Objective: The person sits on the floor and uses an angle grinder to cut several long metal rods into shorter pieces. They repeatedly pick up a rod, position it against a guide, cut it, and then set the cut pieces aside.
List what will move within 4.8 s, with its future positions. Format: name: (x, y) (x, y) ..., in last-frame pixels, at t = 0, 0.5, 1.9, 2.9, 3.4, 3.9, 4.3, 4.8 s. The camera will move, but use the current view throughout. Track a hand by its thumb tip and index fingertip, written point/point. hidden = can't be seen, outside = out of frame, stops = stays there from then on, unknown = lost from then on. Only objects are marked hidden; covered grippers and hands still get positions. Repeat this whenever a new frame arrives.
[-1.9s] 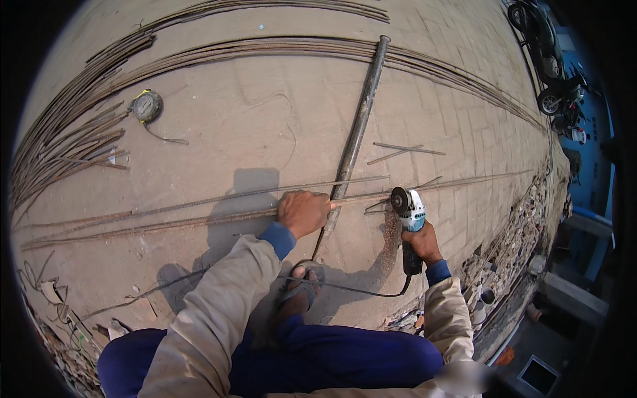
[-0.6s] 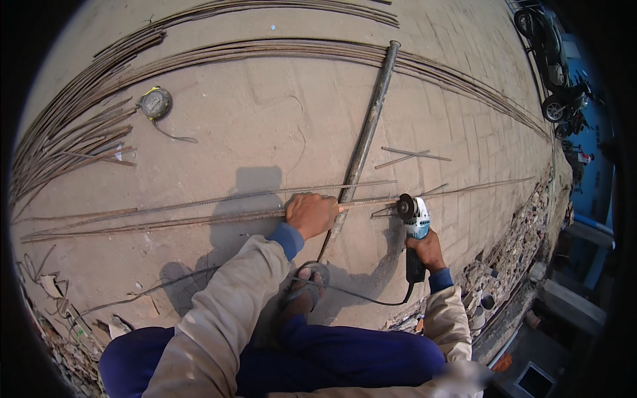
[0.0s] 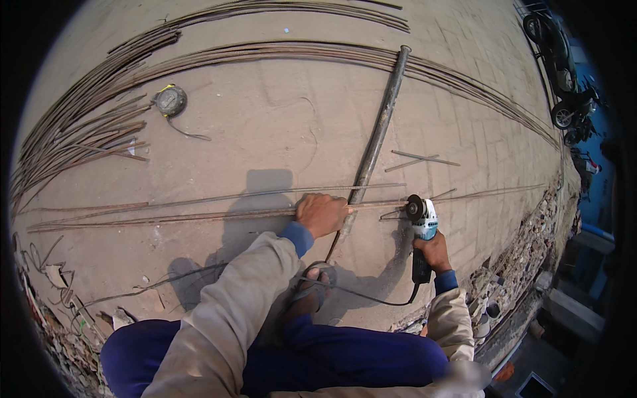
angle grinder: (424, 232) (424, 234) (416, 263) (404, 269) (414, 271) hidden hidden hidden
pair of thin rusty metal rods: (224, 215) (223, 214) (252, 218) (252, 218) (252, 218) (252, 218) (127, 227) (115, 229)
single grey metal rod: (264, 192) (264, 192) (264, 192) (264, 192) (264, 192) (192, 193) (153, 209) (142, 219)
left hand: (352, 211)/(339, 210) (351, 212)/(338, 210) (384, 293)/(378, 276) (205, 210)/(206, 205) (264, 243)/(266, 235) (199, 318)/(196, 306) (158, 270)/(157, 262) (109, 219)/(116, 217)
right hand: (416, 242)/(420, 235) (417, 244)/(420, 236) (420, 254)/(414, 251) (401, 268)/(402, 279) (391, 275)/(412, 271) (299, 213)/(296, 175) (299, 214)/(309, 200) (319, 233)/(321, 218)

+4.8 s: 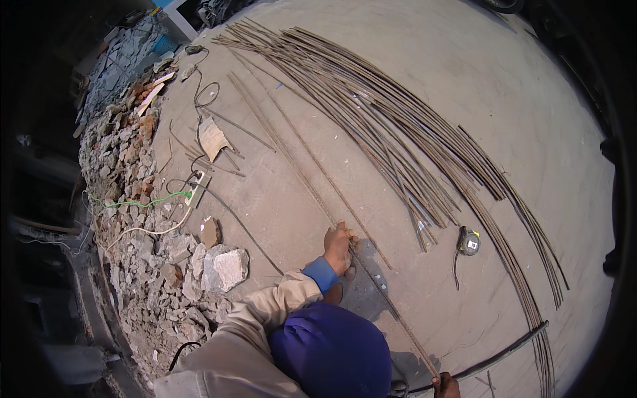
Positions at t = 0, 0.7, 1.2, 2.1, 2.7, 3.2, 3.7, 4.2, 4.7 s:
pair of thin rusty metal rods: (343, 237) (318, 132) (337, 158) hidden hidden hidden hidden hidden hidden
single grey metal rod: (350, 245) (326, 139) (342, 154) hidden hidden hidden hidden hidden hidden
single rusty metal rod: (317, 164) (317, 164) (309, 154) (311, 148) hidden hidden hidden hidden hidden
bundle of cut metal rods: (353, 124) (353, 124) (353, 124) (353, 124) (332, 155) (314, 161) (310, 162) (313, 162) (312, 157)
left hand: (341, 220)/(348, 227) (286, 105)/(272, 103) (337, 197)/(327, 187) (363, 198)/(373, 191) (351, 216)/(360, 193) (356, 235)/(362, 220) (362, 233)/(364, 216) (396, 206)/(410, 194) (400, 209)/(407, 196)
right hand: (434, 381)/(439, 374) (363, 178)/(370, 166) (378, 243)/(383, 232) (391, 232)/(398, 223) (401, 223)/(403, 221) (407, 215)/(415, 206) (414, 218)/(416, 215) (379, 240)/(384, 240) (380, 240)/(385, 240)

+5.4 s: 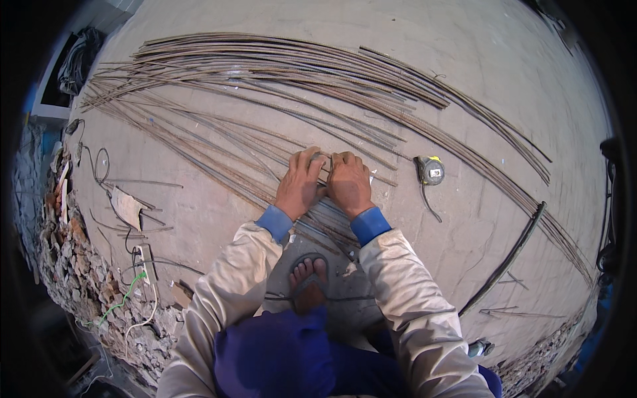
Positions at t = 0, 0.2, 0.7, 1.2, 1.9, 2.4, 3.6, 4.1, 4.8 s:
bundle of cut metal rods: (224, 159) (220, 160) (217, 152) (221, 147) (211, 142) (215, 134) (220, 134) (224, 139) (220, 147)
left hand: (322, 187)/(323, 156) (321, 188)/(338, 162) (322, 152)/(327, 134) (321, 182)/(309, 168) (327, 94)/(333, 81) (317, 113)/(319, 109) (321, 161)/(313, 148) (297, 176)/(293, 166) (289, 194)/(261, 196)
right hand: (331, 170)/(335, 158) (325, 194)/(325, 184) (328, 205)/(326, 186) (355, 144)/(359, 127) (336, 186)/(336, 175) (337, 189)/(337, 174) (377, 94)/(376, 93) (347, 180)/(343, 174) (309, 185)/(330, 150)

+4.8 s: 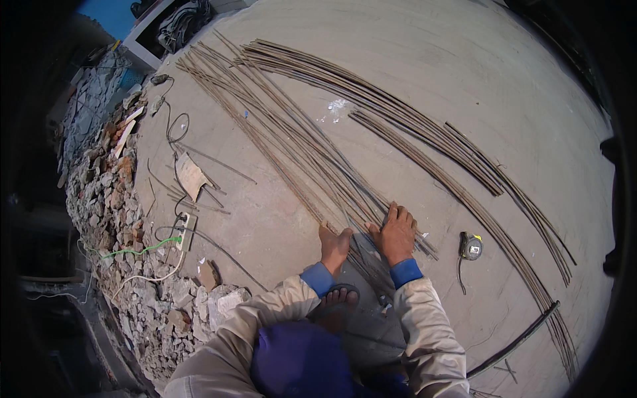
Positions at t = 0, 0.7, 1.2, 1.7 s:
bundle of cut metal rods: (304, 164) (291, 149) (294, 153) (306, 163)
left hand: (349, 228)/(322, 220) (355, 198)/(357, 205) (349, 199)/(351, 202) (338, 201)/(339, 206)
right hand: (369, 226)/(396, 203) (357, 247)/(385, 218) (372, 243)/(385, 225) (361, 247)/(377, 227)

